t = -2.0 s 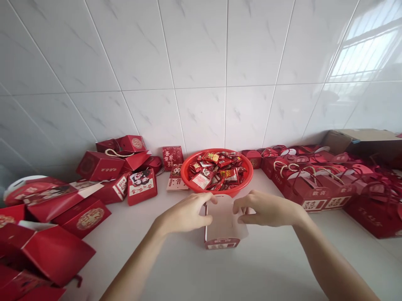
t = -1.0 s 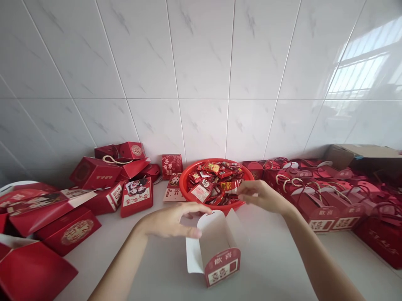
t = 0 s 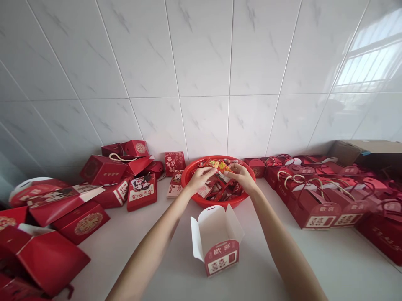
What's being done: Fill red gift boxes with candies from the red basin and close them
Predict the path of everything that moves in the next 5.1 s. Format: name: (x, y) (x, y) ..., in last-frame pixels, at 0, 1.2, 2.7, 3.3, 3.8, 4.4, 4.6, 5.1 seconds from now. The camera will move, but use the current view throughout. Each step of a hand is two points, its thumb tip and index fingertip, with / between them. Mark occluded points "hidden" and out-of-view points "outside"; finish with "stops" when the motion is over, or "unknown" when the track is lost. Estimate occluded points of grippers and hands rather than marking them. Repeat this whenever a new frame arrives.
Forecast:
handful of wrapped candies: (226, 171) (224, 175) (234, 166) (233, 167) (238, 164) stops
left hand: (219, 170)/(220, 172) (218, 178)/(218, 176) (211, 183)/(212, 183) (218, 173)/(230, 167) (203, 184)/(209, 184) (214, 191)/(210, 194) (213, 194)/(214, 194) (213, 180)/(215, 173)
right hand: (223, 173)/(228, 171) (221, 179)/(223, 172) (229, 170)/(231, 166) (226, 167)/(227, 166) (232, 165)/(237, 163) stops

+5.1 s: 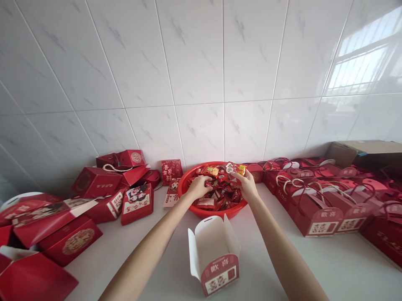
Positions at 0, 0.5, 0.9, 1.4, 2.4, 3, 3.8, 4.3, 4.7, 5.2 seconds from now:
left hand: (211, 187)/(213, 180) (215, 186)/(217, 185) (215, 206)/(218, 205) (211, 177)/(207, 182) (206, 210)/(214, 208) (221, 197)/(223, 199) (220, 205)/(216, 204) (211, 212)/(215, 215) (211, 211)/(217, 211) (214, 206)/(216, 207)

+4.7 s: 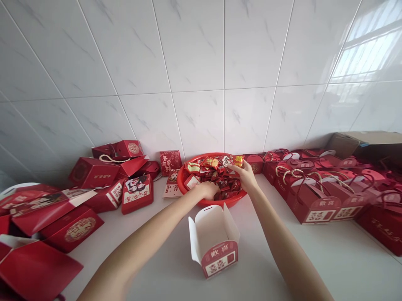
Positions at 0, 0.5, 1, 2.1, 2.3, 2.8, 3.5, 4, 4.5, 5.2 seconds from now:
left hand: (210, 201)/(216, 201) (213, 196)/(216, 197) (217, 175)/(214, 175) (210, 175)/(209, 160) (209, 175)/(212, 169) (205, 180)/(212, 181) (215, 181)/(221, 175) (214, 174)/(216, 169) (218, 171)/(216, 162) (215, 191)/(219, 183)

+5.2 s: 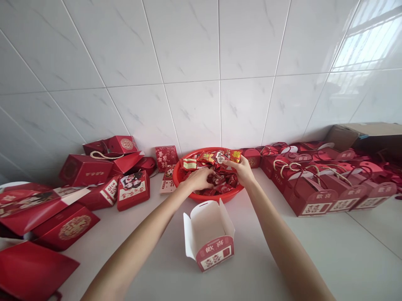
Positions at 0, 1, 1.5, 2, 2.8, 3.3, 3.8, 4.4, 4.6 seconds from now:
red and white gift box with arched ends: (210, 236) (210, 236) (214, 240) (216, 230) (216, 231) (217, 231) (215, 235) (219, 234) (221, 236)
handful of wrapped candies: (228, 158) (223, 162) (210, 200) (209, 189) (202, 240) (202, 240) (202, 240) hidden hidden
left hand: (212, 186)/(216, 178) (215, 171)/(212, 159) (196, 227)/(201, 220) (195, 224)/(207, 209) (194, 230)/(209, 207) (206, 228)/(206, 204) (204, 232)/(210, 206) (219, 233)/(213, 197) (216, 232)/(213, 208)
right hand: (222, 160)/(226, 156) (219, 165)/(219, 159) (208, 215)/(206, 206) (203, 194)/(207, 191) (208, 209)/(202, 208) (226, 226)/(230, 222) (230, 272)/(232, 272) (228, 251)/(232, 251) (225, 244)/(236, 243)

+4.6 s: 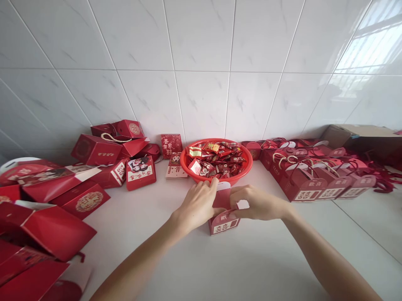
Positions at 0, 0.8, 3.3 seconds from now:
red and white gift box with arched ends: (224, 213) (226, 216) (365, 201)
left hand: (221, 209)/(218, 189) (227, 208)/(221, 203) (209, 213)/(209, 196)
right hand: (230, 216)/(239, 216) (227, 211)/(235, 204) (352, 174)/(374, 168)

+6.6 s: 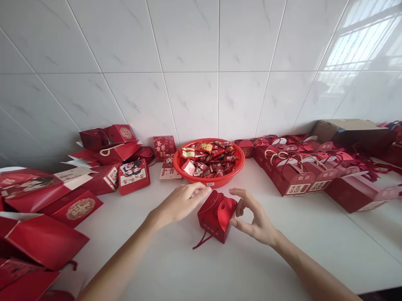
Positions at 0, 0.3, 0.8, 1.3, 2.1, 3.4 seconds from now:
small red gift box with cord handles: (217, 216) (215, 215) (210, 209) (212, 207) (211, 216) (210, 220)
left hand: (212, 192)/(208, 198) (211, 205)/(221, 193) (186, 198)/(204, 196) (188, 207)/(202, 194) (198, 188)/(194, 199) (204, 233)/(209, 196)
right hand: (229, 220)/(229, 195) (215, 222)/(215, 198) (214, 203)/(211, 196) (228, 199)/(230, 189) (225, 209)/(208, 192) (221, 240)/(219, 220)

